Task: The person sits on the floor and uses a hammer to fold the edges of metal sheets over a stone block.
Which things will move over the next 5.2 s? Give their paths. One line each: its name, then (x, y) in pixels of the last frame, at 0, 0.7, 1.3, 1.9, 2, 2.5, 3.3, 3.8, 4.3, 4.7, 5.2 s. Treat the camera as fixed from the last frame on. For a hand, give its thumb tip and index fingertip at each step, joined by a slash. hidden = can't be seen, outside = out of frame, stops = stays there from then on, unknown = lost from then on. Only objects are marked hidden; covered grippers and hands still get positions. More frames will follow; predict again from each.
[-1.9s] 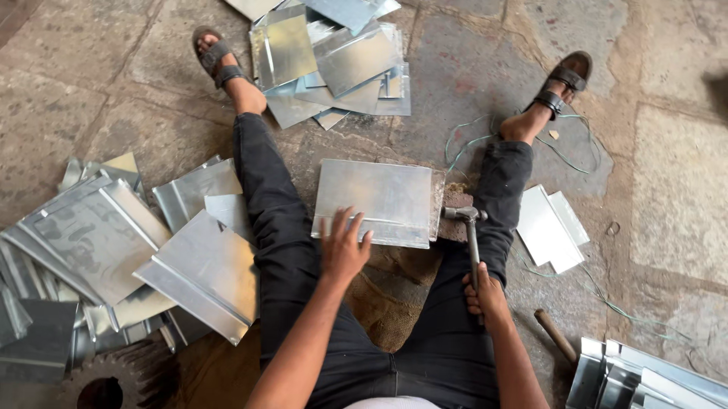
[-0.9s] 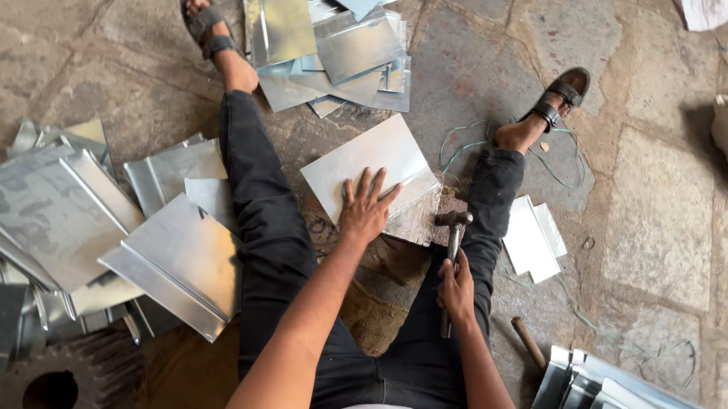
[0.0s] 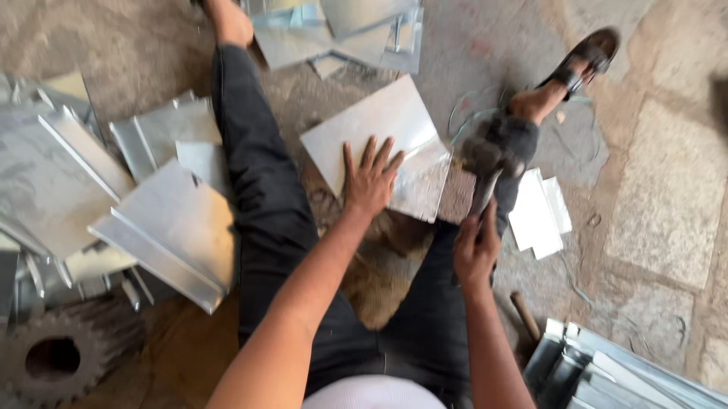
ball-peen hammer: (483, 193) (471, 182) (440, 202) (474, 247) (473, 248) (470, 249) (469, 233) (467, 235) (473, 243) (622, 259) (536, 177)
creased shiny metal sheet: (375, 143) (370, 148) (373, 145) (379, 166) (378, 163) (382, 216) (390, 183) (381, 204) (376, 204) stops
left hand: (394, 182)/(402, 159) (394, 179)/(401, 155) (397, 175)/(404, 151) (371, 209)/(382, 183) (362, 203)/(366, 179) (340, 209)/(339, 204) (405, 159)/(395, 130) (343, 205)/(298, 188) (346, 202)/(316, 197) stops
right hand: (477, 223)/(492, 203) (472, 204)/(484, 180) (449, 227)/(454, 202) (477, 261)/(481, 243) (476, 262)/(479, 244) (474, 262)/(474, 243) (471, 247)/(469, 234) (472, 252)/(468, 240) (461, 262)/(474, 244) (552, 268)/(555, 244) (507, 228)/(503, 207)

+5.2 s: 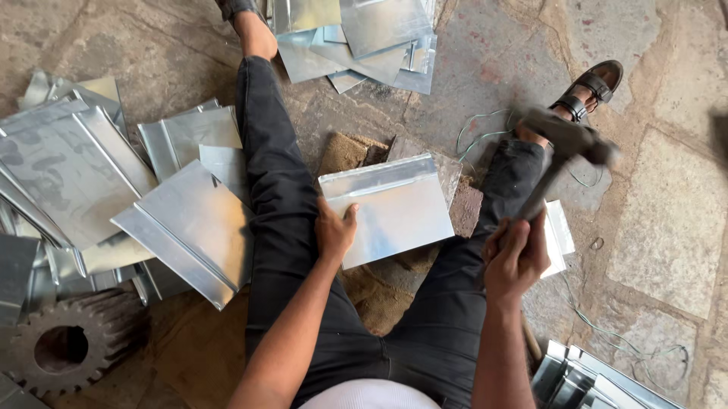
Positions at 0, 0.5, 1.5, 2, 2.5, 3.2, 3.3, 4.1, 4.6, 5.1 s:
ball-peen hammer: (546, 182) (483, 192) (470, 192) (492, 188) (472, 201) (481, 250) (485, 249) (457, 253) (472, 253) (474, 246)
creased shiny metal sheet: (387, 210) (387, 210) (393, 210) (389, 206) (391, 210) (381, 191) (394, 183) (378, 169) (411, 163) (408, 153)
left hand: (357, 203)/(329, 197) (359, 203)/(329, 195) (361, 202)/(330, 192) (357, 203)/(328, 196) (359, 207)/(335, 203) (345, 200)/(327, 200) (364, 209)/(351, 211) (364, 155)/(329, 150) (405, 145)/(365, 137) (386, 136)/(364, 132)
right hand: (517, 230)/(513, 211) (473, 225)/(485, 206) (472, 216)/(479, 204) (482, 221)/(491, 208) (471, 224)/(480, 210) (477, 271)/(485, 264) (479, 269)/(480, 263) (451, 264)/(448, 263) (470, 264)/(460, 273) (471, 275)/(447, 278)

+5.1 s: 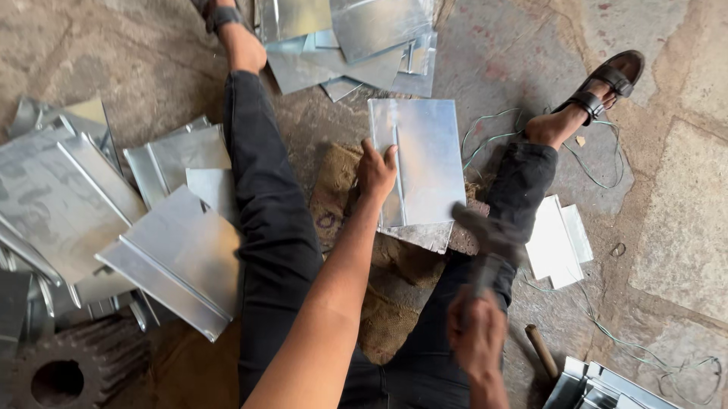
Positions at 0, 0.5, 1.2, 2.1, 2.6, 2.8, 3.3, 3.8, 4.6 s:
ball-peen hammer: (487, 270) (476, 229) (496, 240) (459, 242) (428, 246) (462, 244) (430, 229) (451, 225) (472, 258)
creased shiny metal sheet: (417, 162) (418, 166) (415, 158) (406, 154) (394, 154) (395, 153) (392, 151) (393, 157) (369, 17)
left hand: (394, 146)/(371, 143) (397, 144)/(377, 140) (397, 147)/(375, 144) (396, 144)/(366, 144) (385, 142)/(358, 145) (384, 146)/(354, 146) (381, 143)/(357, 147) (376, 147)/(347, 147) (324, 61)/(314, 55)
right hand: (483, 303)/(458, 304) (471, 259)/(462, 268) (477, 261)/(458, 258) (445, 266)/(439, 278) (435, 265)/(435, 273) (449, 271)/(445, 283) (432, 249)/(431, 258) (444, 245)/(439, 265) (488, 285)/(497, 273)

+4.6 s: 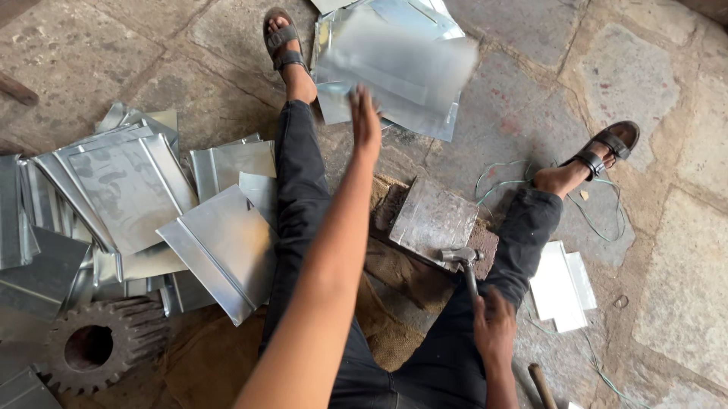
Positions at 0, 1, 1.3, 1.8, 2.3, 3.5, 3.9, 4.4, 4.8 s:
creased shiny metal sheet: (400, 62) (362, 29) stops
creased shiny metal sheet with a black mark: (221, 251) (221, 251) (221, 251) (221, 251) (221, 251) (221, 251) (234, 248) (284, 187) (421, 222)
left hand: (360, 93)/(352, 91) (393, 245)/(389, 247) (393, 244)/(389, 246) (393, 244)/(388, 244) (420, 275)/(419, 270) (282, 256)/(259, 252) (207, 264)/(206, 266) (262, 235)/(238, 220) (405, 255)/(391, 248)
right hand: (484, 298)/(493, 290) (459, 298)/(468, 287) (439, 292)/(446, 280) (445, 291)/(453, 278) (405, 299)/(404, 292) (403, 288)/(400, 285) (401, 311)/(403, 310) (404, 311)/(403, 311) (422, 302)/(413, 301)

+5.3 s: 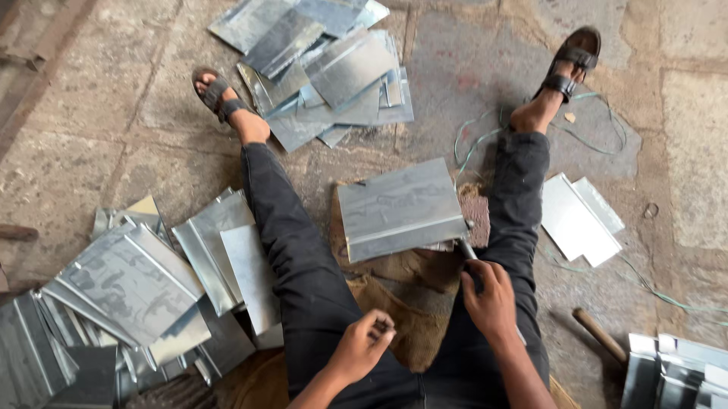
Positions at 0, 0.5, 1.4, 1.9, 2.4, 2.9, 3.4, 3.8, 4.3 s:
ball-peen hammer: (473, 257) (470, 260) (444, 242) (429, 244) (429, 245) (464, 225) (438, 242) (649, 294) (479, 209)
creased shiny metal sheet with a black mark: (400, 209) (401, 198) (410, 171) (399, 158) (386, 153) (396, 153) stops
left hand: (393, 327)/(391, 324) (364, 192)/(347, 187) (383, 191)/(346, 151) (386, 178)/(348, 156) (374, 172)/(339, 165) (382, 164)/(348, 153) (383, 164)/(348, 155) (383, 166)/(351, 160) (381, 166)/(352, 167)
right hand: (464, 275)/(473, 259) (471, 270)/(463, 263) (435, 265)/(449, 235) (425, 270)/(436, 242) (431, 271)/(434, 289) (455, 265)/(452, 281) (445, 267)/(445, 274) (577, 296)/(545, 277) (482, 262)/(475, 279)

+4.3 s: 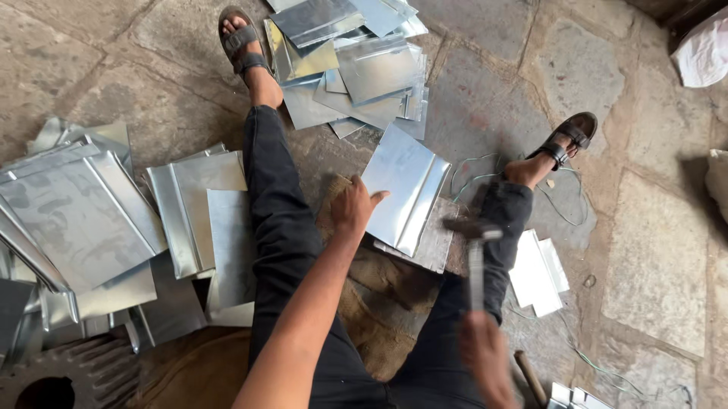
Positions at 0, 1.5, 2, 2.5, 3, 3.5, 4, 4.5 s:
ball-peen hammer: (475, 267) (494, 266) (457, 276) (692, 382) (501, 236) (486, 255) (711, 400) (493, 221)
creased shiny metal sheet with a black mark: (402, 189) (394, 191) (395, 189) (394, 195) (396, 196) (391, 200) stops
left hand: (384, 199)/(352, 191) (378, 193)/(346, 192) (377, 195)/(347, 196) (374, 197)/(345, 198) (374, 195)/(345, 188) (369, 199)/(342, 201) (369, 201)/(343, 207) (366, 203)/(342, 210)
right hand: (476, 321)/(462, 336) (508, 329)/(492, 343) (458, 302)/(457, 313) (658, 384)/(626, 355) (496, 312)/(486, 328) (479, 303)/(484, 307) outside/(680, 376) (493, 299)/(487, 309)

